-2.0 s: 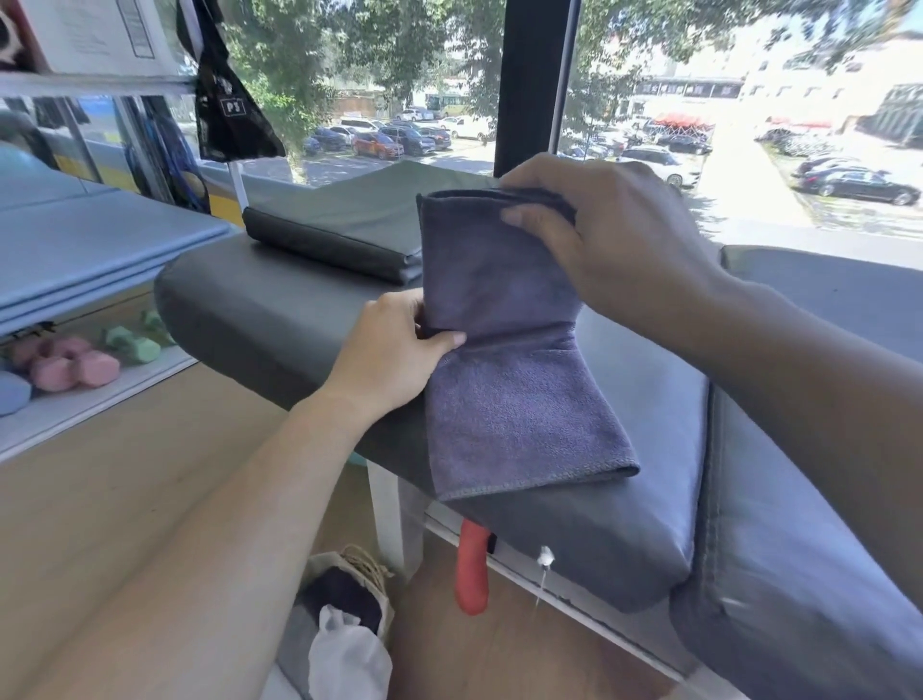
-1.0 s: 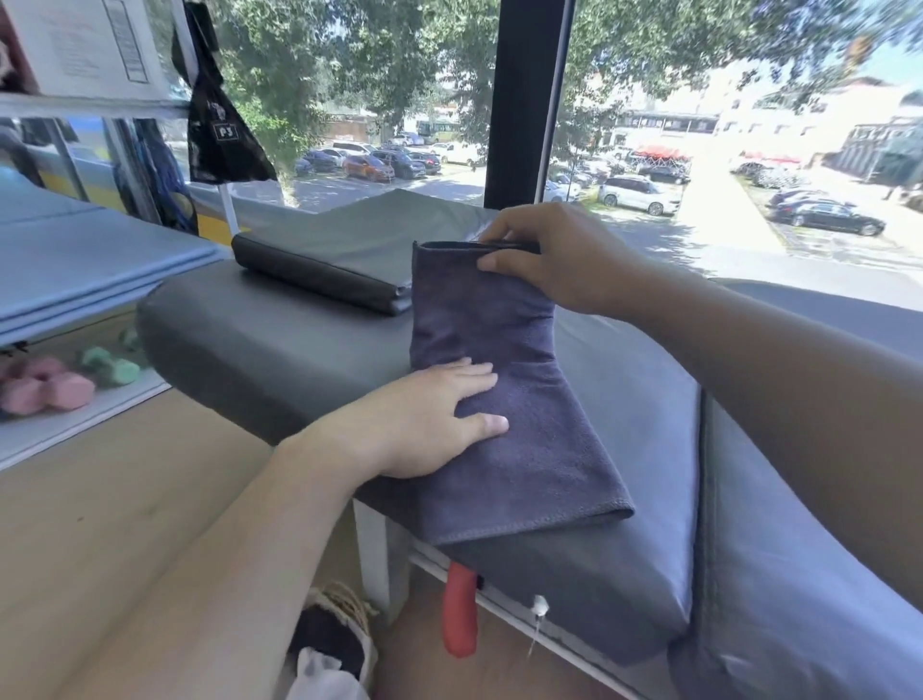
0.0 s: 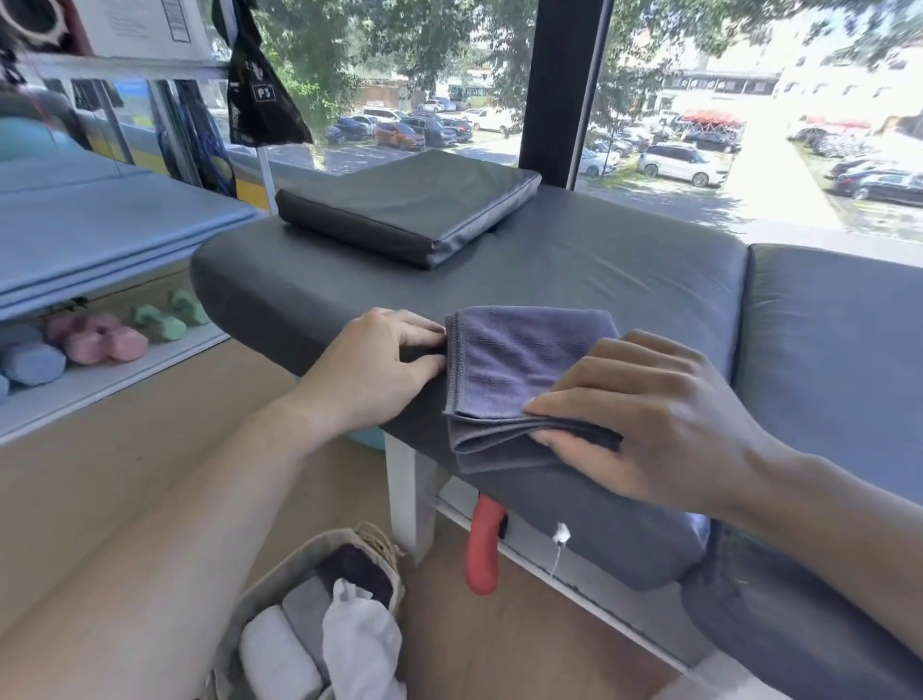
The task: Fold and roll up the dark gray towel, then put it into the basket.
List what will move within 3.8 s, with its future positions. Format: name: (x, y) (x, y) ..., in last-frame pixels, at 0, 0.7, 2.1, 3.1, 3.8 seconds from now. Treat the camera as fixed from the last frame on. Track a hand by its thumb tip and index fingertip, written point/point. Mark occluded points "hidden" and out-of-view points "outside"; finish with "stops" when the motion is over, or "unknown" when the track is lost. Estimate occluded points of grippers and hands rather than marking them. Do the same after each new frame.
dark gray towel: (522, 382) (554, 388) (568, 376) (571, 381) (549, 367)
left hand: (442, 352)/(458, 341) (552, 398)/(511, 318) (540, 293)/(550, 306) (539, 302)/(551, 300) (492, 343)/(512, 312)
right hand: (539, 416)/(535, 404) (603, 327)/(596, 310) (637, 283)/(615, 294) (625, 327)/(598, 312) (603, 360)/(610, 326)

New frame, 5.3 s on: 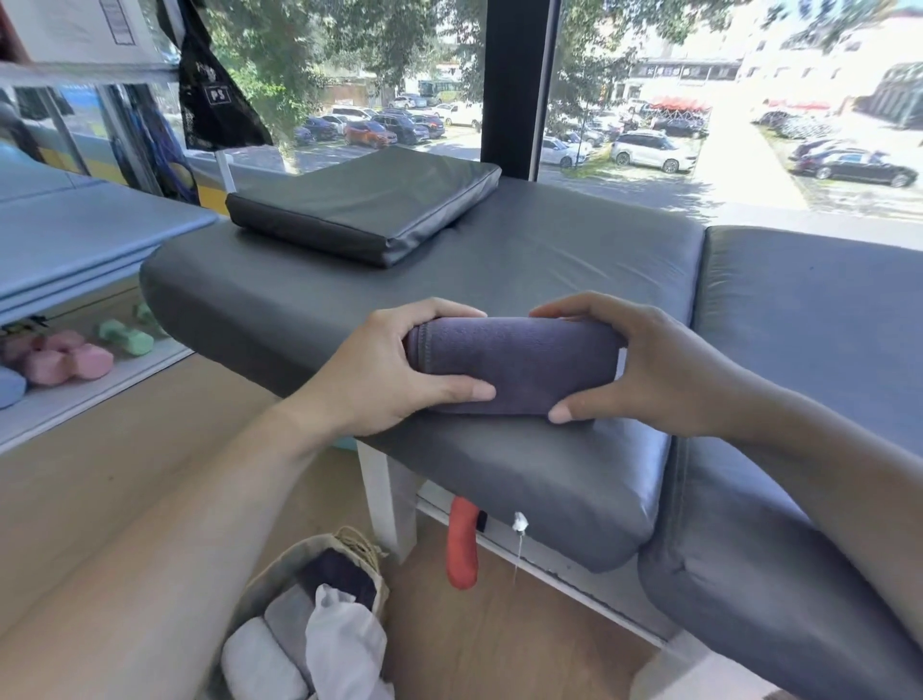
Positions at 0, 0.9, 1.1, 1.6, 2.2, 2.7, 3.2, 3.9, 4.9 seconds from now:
dark gray towel: (515, 365) (516, 359) (515, 356) (508, 353) (209, 595) (157, 558) (240, 594) (251, 673) (242, 675)
left hand: (491, 396)/(488, 321) (482, 396)/(470, 358) (477, 391)/(470, 353) (484, 386)/(464, 349) (259, 587)/(282, 475) (177, 545)/(184, 509) (183, 506)/(157, 488) (215, 503)/(188, 477) (243, 506)/(226, 476)
right hand: (554, 418)/(533, 317) (552, 391)/(557, 350) (548, 388)/(556, 353) (541, 385)/(547, 339) (210, 559)/(231, 467) (165, 585)/(193, 538) (256, 585)/(248, 585) (271, 651)/(287, 624) (260, 617)/(271, 578)

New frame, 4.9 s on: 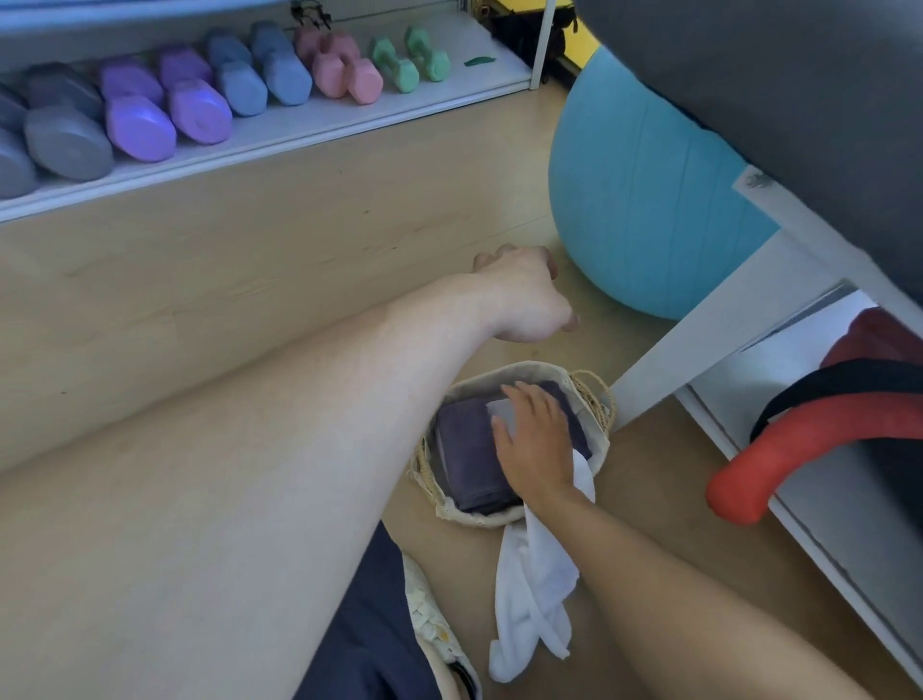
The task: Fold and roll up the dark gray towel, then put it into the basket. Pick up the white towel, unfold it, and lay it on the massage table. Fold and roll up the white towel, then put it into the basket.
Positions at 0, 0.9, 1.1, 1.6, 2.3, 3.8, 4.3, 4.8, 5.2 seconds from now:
white towel: (534, 577) (604, 606) outside hidden hidden outside outside outside outside
left hand: (585, 312)/(554, 263) (627, 464)/(711, 482) (909, 603)/(894, 576) unknown
right hand: (496, 415)/(511, 385) (698, 510)/(664, 510) outside unknown

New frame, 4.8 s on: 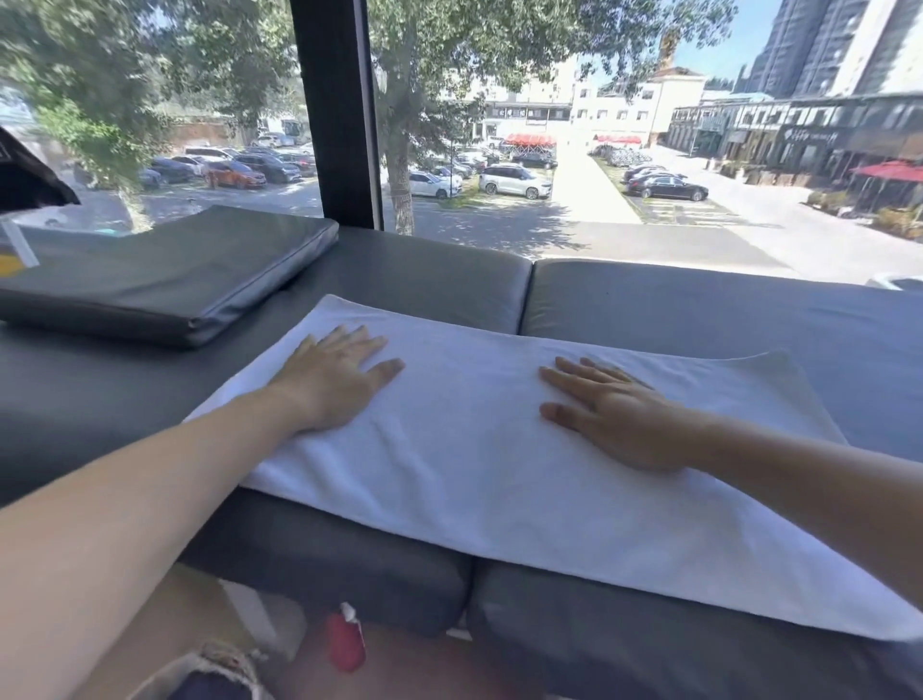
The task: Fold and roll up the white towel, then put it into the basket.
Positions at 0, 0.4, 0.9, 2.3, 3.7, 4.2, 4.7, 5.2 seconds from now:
white towel: (526, 455) (550, 448) (559, 443) (536, 456) (412, 439) (426, 426) (422, 429) (408, 414)
left hand: (395, 361)/(383, 334) (270, 348)/(274, 346) (324, 406)/(306, 351) (461, 408)/(467, 462) (202, 460)/(200, 448) (232, 447)/(219, 460) (244, 454)/(267, 442) (480, 575)/(511, 527)
right hand: (546, 406)/(540, 367) (689, 362)/(698, 345) (744, 388)/(760, 368) (560, 233)/(569, 224) (361, 312)/(360, 296) (463, 318)/(488, 324) (503, 339)/(533, 341) (520, 343)/(543, 356)

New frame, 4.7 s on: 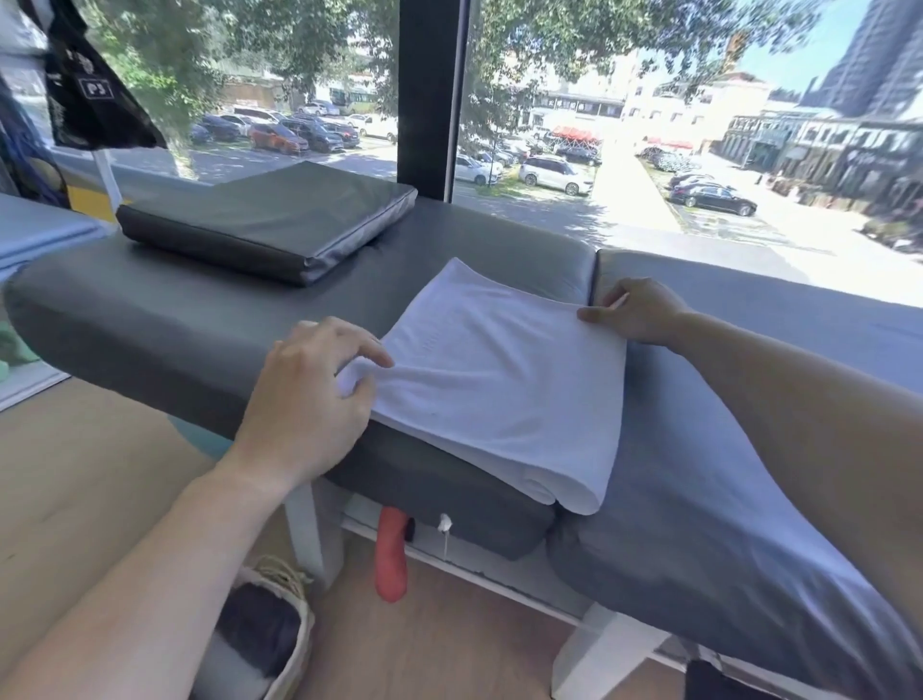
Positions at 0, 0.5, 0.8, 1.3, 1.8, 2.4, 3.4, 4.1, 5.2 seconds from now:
white towel: (505, 382) (495, 366) (493, 357) (506, 373) (497, 370) (564, 408) (580, 417) (572, 403) (537, 404)
left hand: (366, 376)/(388, 368) (573, 503)/(605, 466) (605, 416)/(575, 440) (561, 477)/(602, 422) (629, 481)/(641, 482) (755, 584)/(652, 533) (435, 418)/(456, 353) (740, 512)/(740, 494) (449, 420)/(453, 375)
right hand: (579, 313)/(605, 319) (597, 318)/(614, 334) (606, 292)/(613, 305) (610, 275)/(636, 293) (621, 308)/(618, 325) (640, 336)/(658, 334) (674, 348)/(709, 372) (715, 349)/(733, 347) (540, 264)/(550, 263)

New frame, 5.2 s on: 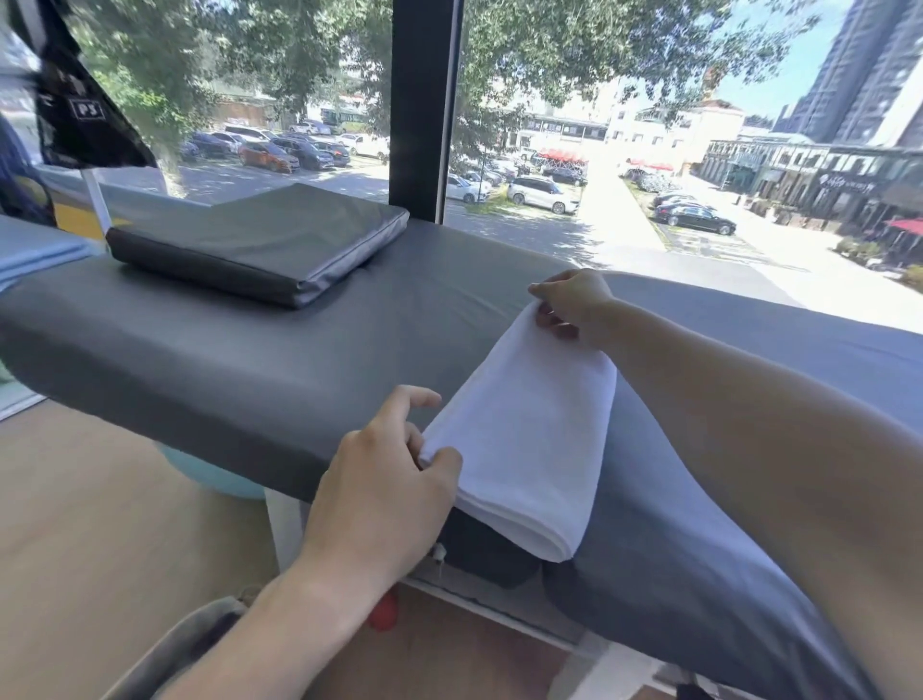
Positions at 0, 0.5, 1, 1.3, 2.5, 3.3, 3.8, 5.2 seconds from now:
white towel: (531, 429) (522, 432) (519, 429) (518, 429) (556, 425) (548, 418) (542, 421) (484, 421)
left hand: (444, 448)/(448, 402) (435, 444)/(429, 383) (570, 530)/(553, 431) (578, 566)/(540, 421) (583, 531)/(528, 493) (490, 385)/(478, 376) (487, 387)/(466, 346) (488, 429)/(474, 366)
right hand: (531, 288)/(542, 287) (521, 291)/(529, 302) (515, 331)/(515, 340) (484, 345)/(480, 347) (581, 471)/(571, 484) (572, 362)/(556, 383) (557, 381)/(586, 400) (491, 393)/(475, 341)

